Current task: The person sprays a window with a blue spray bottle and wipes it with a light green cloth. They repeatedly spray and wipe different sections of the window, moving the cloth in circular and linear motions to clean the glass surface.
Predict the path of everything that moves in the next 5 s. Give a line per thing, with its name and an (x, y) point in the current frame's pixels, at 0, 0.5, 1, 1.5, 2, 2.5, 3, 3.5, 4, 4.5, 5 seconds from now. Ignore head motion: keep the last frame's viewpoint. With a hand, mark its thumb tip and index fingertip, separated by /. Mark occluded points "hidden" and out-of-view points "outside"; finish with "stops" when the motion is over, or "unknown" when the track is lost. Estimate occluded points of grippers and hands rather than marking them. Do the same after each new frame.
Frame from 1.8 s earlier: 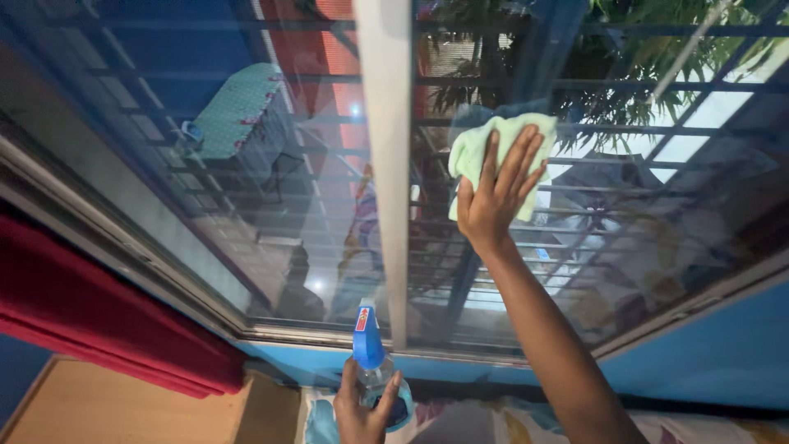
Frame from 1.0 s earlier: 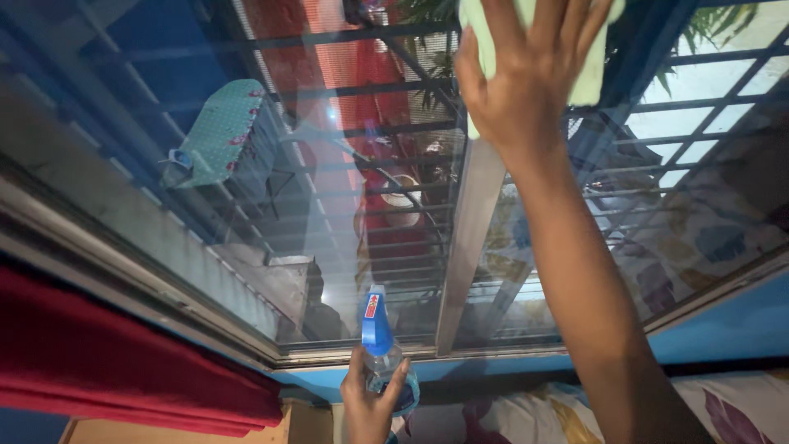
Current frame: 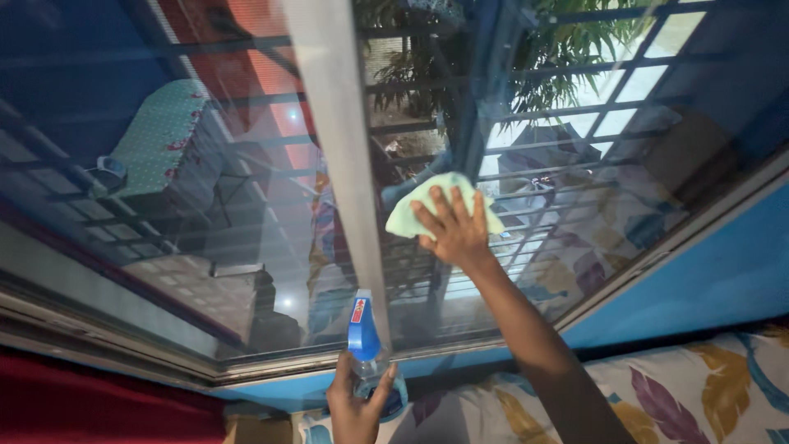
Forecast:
blue spray bottle: (369, 359) (435, 348) (450, 360) (390, 372) (299, 384) (250, 389) (253, 385) (257, 389) (268, 387) (305, 381) (312, 395)
light green cloth: (441, 208) (599, 164) (678, 156) (610, 90) (380, 94) (378, 73) (382, 237) (301, 153) (260, 164) (425, 123) (618, 151)
left hand: (392, 369)/(370, 350) (457, 360)/(429, 337) (473, 372)/(441, 349) (414, 383)/(384, 363) (323, 388)/(298, 370) (273, 393)/(251, 373) (277, 396)/(256, 372) (280, 400)/(260, 378) (290, 397)/(266, 371) (324, 394)/(300, 362) (330, 404)/(306, 370)
right hand: (420, 232)/(416, 203) (561, 176)/(597, 137) (647, 163)/(709, 132) (569, 108)/(629, 62) (351, 110)/(361, 43) (323, 68)/(332, 11) (354, 249)/(355, 224) (269, 172)/(246, 128) (237, 185)/(217, 132) (388, 159)/(410, 96) (633, 146)/(672, 116)

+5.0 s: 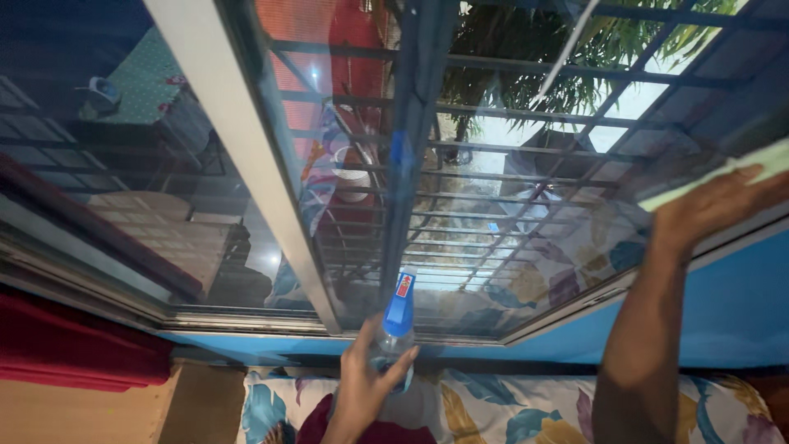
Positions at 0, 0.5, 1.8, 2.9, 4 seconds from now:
blue spray bottle: (396, 339) (371, 333) (271, 314) (417, 322) (391, 321)
light green cloth: (727, 175) (673, 121) (459, 58) (713, 147) (639, 97)
left hand: (414, 351)/(391, 316) (390, 345)/(369, 312) (291, 328)/(276, 308) (437, 337)/(420, 310) (414, 336)/(397, 315)
right hand: (747, 174)/outside (643, 133)/(722, 112) (402, 86)/(421, 14) (673, 154)/(756, 106) (582, 107)/(650, 56)

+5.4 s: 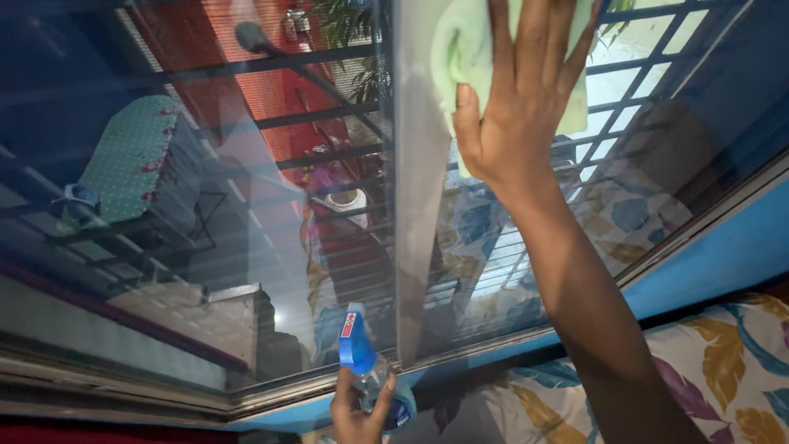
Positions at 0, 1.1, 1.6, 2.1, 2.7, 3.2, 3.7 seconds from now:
blue spray bottle: (367, 371) (485, 347) (468, 367) (403, 374) (367, 385) (404, 375) (472, 352)
light green cloth: (512, 62) outside outside outside (402, 54) (418, 260) (539, 196)
left hand: (391, 381)/(367, 356) (510, 351)/(476, 336) (492, 368)/(450, 356) (425, 374)/(386, 362) (391, 384)/(356, 370) (430, 376)/(399, 362) (501, 356)/(466, 336)
right hand: (458, 80)/outside (743, 6)/outside unknown

